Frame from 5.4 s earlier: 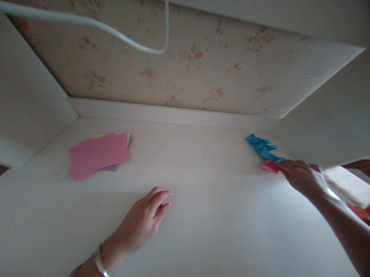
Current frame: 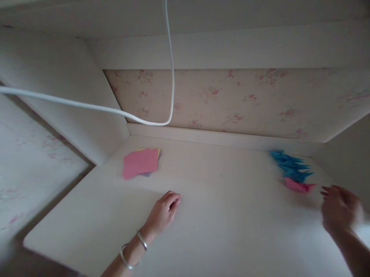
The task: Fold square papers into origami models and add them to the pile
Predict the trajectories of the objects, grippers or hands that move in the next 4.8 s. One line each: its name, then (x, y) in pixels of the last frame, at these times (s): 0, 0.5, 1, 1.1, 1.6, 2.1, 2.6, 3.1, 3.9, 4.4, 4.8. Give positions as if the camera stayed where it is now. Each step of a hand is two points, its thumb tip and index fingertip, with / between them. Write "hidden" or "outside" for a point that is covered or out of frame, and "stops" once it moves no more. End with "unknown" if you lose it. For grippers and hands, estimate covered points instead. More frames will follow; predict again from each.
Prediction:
pink square paper sheet: (140, 162) (140, 162) (140, 163) (139, 163) (129, 158) (192, 203) (189, 194) (189, 199) (193, 195) stops
left hand: (178, 202)/(182, 201) (135, 180)/(139, 172) (127, 180)/(137, 177) (130, 179)/(136, 179) (127, 167)/(127, 167) (178, 191)/(176, 192) (174, 189)/(174, 184) (169, 188)/(173, 180) (180, 204)/(183, 202) (181, 203)/(175, 181) (178, 200)/(177, 187)

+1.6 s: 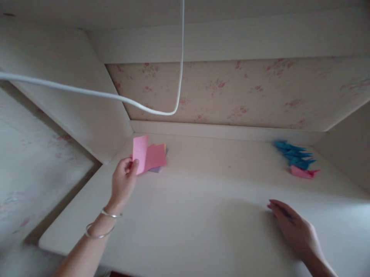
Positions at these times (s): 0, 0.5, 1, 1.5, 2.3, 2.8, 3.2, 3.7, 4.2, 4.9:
pink square paper sheet: (140, 154) (206, 193) (202, 186) (202, 190) (207, 186) (206, 188) (206, 189) (205, 193) (204, 205) (204, 207)
left hand: (140, 162)/(138, 163) (192, 184)/(189, 185) (187, 181)/(186, 177) (183, 181)/(184, 173) (195, 195)/(198, 194) (196, 195)/(187, 175) (193, 191)/(190, 180) (196, 195)/(197, 184) (202, 209)/(201, 187) (202, 202)/(200, 183)
right hand: (270, 206)/(268, 203) (235, 181)/(222, 179) (224, 186)/(222, 183) (220, 193)/(217, 189) (225, 194)/(221, 197) (222, 190)/(219, 188) (222, 188)/(223, 180) (221, 189)/(216, 185) (215, 192)/(213, 183) (211, 192)/(213, 185)

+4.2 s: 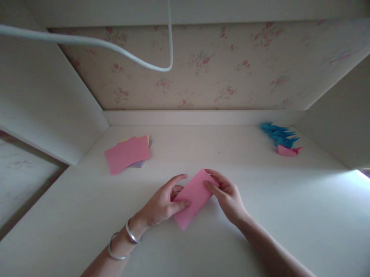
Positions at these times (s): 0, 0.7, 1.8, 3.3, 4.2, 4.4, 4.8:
left hand: (191, 203)/(189, 178) (191, 194)/(188, 173) (192, 195)/(187, 175) (187, 194)/(186, 175) (188, 194)/(192, 180) (188, 193)/(192, 181) (184, 190)/(188, 179)
right hand: (205, 181)/(203, 172) (201, 182)/(203, 174) (201, 183)/(204, 174) (209, 176)/(204, 184) (212, 176)/(206, 184) (211, 176)/(206, 184) (206, 178)/(202, 191)

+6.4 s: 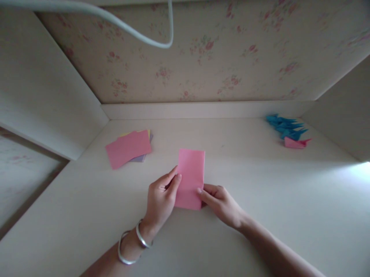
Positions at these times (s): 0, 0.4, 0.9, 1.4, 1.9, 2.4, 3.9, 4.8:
pink square paper sheet: (190, 178) (188, 176) (188, 174) (187, 174) (197, 186) (196, 185) (198, 178) (197, 172)
left hand: (180, 176)/(180, 166) (179, 175)/(177, 165) (177, 173)/(174, 164) (178, 172)/(174, 164) (190, 182)/(186, 168) (190, 181)/(187, 171) (191, 188)/(194, 190) (193, 185)/(195, 183)
right hand: (195, 187)/(201, 204) (193, 193)/(192, 206) (193, 194)/(193, 204) (195, 194)/(189, 185) (209, 174)/(210, 160) (209, 175)/(211, 159) (209, 184)/(203, 195) (206, 181)/(198, 184)

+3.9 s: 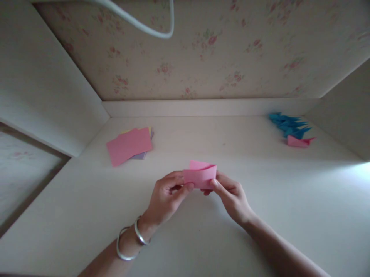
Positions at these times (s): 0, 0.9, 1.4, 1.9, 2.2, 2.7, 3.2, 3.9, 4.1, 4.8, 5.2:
pink square paper sheet: (199, 175) (199, 170) (198, 170) (192, 183) (195, 188) (195, 186) (195, 184) stops
left hand: (192, 185)/(195, 187) (194, 182)/(197, 181) (194, 182)/(193, 192) (190, 181)/(185, 166) (192, 183)/(191, 169) (189, 179)/(190, 169) (190, 180)/(189, 168) (187, 178)/(188, 168) stops
right hand: (210, 182)/(205, 193) (208, 178)/(199, 182) (207, 178)/(204, 182) (200, 185)/(201, 190) (201, 183)/(203, 191) (202, 181)/(203, 186) (204, 176)/(207, 172) (203, 179)/(203, 176) (202, 179)/(201, 176) (205, 176)/(201, 177) (205, 179)/(207, 180)

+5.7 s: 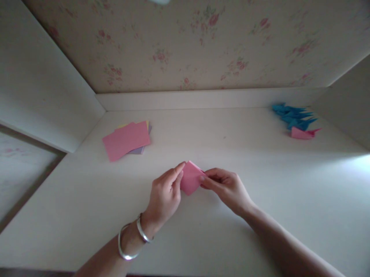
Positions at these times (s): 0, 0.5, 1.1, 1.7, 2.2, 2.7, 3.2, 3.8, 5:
pink square paper sheet: (191, 177) (193, 177) (194, 178) (194, 177) (195, 178) (195, 178) (197, 168) (194, 169) (185, 168)
left hand: (182, 174)/(187, 163) (183, 170)/(187, 163) (184, 170)/(187, 163) (183, 170)/(184, 162) (184, 170)/(185, 163) (185, 170)/(186, 164) (187, 168)/(194, 172) (191, 172)/(189, 181) (178, 163)/(174, 160)
right hand: (200, 178)/(200, 182) (204, 172)/(203, 165) (204, 171)/(202, 170) (201, 174)/(197, 181) (195, 186)/(194, 194) (196, 183)/(193, 189) (207, 177)/(199, 166) (199, 187)/(200, 163) (203, 185)/(203, 187)

